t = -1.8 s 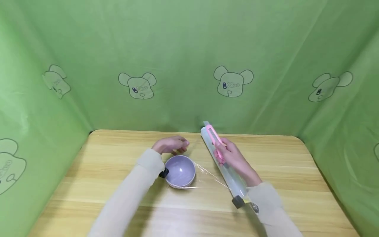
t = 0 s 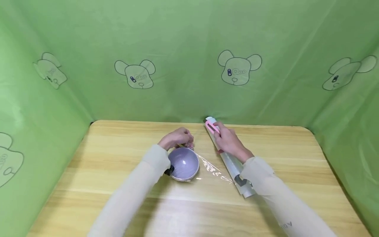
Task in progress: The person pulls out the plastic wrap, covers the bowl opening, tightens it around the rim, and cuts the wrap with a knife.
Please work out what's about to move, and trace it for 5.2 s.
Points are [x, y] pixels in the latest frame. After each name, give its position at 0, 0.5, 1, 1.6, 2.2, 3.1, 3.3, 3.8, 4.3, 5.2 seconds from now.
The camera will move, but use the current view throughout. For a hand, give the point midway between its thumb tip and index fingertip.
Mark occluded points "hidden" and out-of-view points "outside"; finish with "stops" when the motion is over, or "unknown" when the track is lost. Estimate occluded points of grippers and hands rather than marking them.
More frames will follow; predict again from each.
pink utility knife: [216, 134] [218, 133] [218, 133] [218, 133] [220, 136] [216, 134] [217, 138] [224, 143] [229, 148] [229, 150]
left hand: [202, 141] [210, 133] [206, 135] [212, 131] [209, 131] stops
right hand: [223, 127] [223, 128] [223, 129] [224, 130] [226, 133] [218, 133] [221, 136] [226, 141] [233, 146] [230, 150]

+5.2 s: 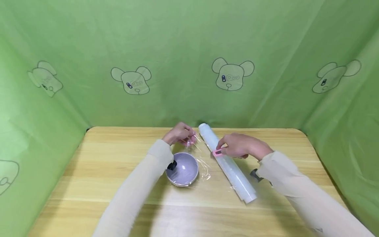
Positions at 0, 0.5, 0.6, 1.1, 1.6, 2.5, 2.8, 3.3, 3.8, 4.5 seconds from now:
pink utility knife: [225, 152] [230, 154] [229, 155] [233, 159] [235, 163] [235, 164] [242, 171] [244, 172] [243, 171] [248, 183]
left hand: [204, 135] [204, 136] [204, 136] [204, 135] [204, 135] [204, 135] [203, 135] [203, 135] [219, 148] [217, 162]
right hand: [226, 152] [231, 155] [229, 155] [233, 159] [236, 162] [238, 163] [242, 169] [246, 171] [243, 170] [251, 183]

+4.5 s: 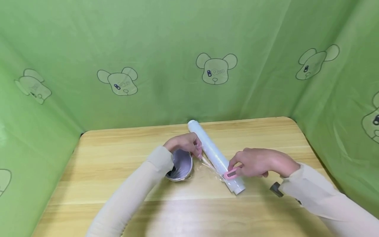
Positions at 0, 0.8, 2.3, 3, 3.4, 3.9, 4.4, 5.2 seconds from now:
pink utility knife: [237, 172] [239, 173] [255, 163] [259, 162] [263, 165] [258, 166] stops
clear plastic wrap sheet: [200, 165] [200, 165] [197, 163] [194, 160] [194, 160] [194, 160] stops
left hand: [208, 156] [209, 155] [210, 149] [202, 139] [188, 146] [188, 156] [188, 164] [187, 163]
right hand: [240, 172] [243, 172] [258, 159] [264, 155] [271, 159] [268, 164] [236, 150] [218, 159]

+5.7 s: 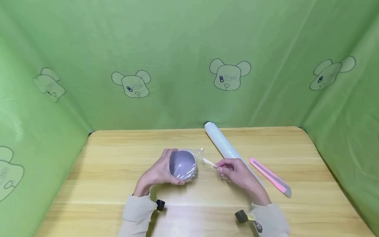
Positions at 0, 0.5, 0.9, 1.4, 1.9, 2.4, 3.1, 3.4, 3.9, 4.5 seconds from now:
purple bowl: [183, 165] [180, 162] [181, 162] [188, 164] [189, 164] [190, 167] [188, 172] [188, 174] [188, 174] [191, 174]
clear plastic wrap sheet: [194, 163] [192, 160] [191, 162] [194, 164] [195, 165] [195, 167] [195, 171] [197, 172] stops
left hand: [190, 166] [188, 162] [189, 161] [196, 163] [197, 163] [197, 166] [196, 171] [195, 173] [195, 173] [200, 172]
right hand: [226, 168] [222, 167] [218, 171] [212, 172] [210, 170] [211, 169] [221, 161] [228, 159] [218, 165] [217, 167]

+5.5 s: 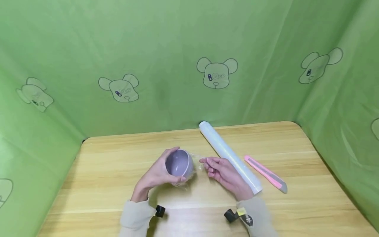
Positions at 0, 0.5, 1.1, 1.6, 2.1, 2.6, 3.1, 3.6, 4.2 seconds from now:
purple bowl: [179, 165] [181, 162] [183, 162] [185, 161] [190, 163] [188, 161] [190, 165] stops
right hand: [212, 161] [207, 164] [206, 166] [206, 164] [212, 157] [212, 162] [209, 165] [206, 166] [206, 166]

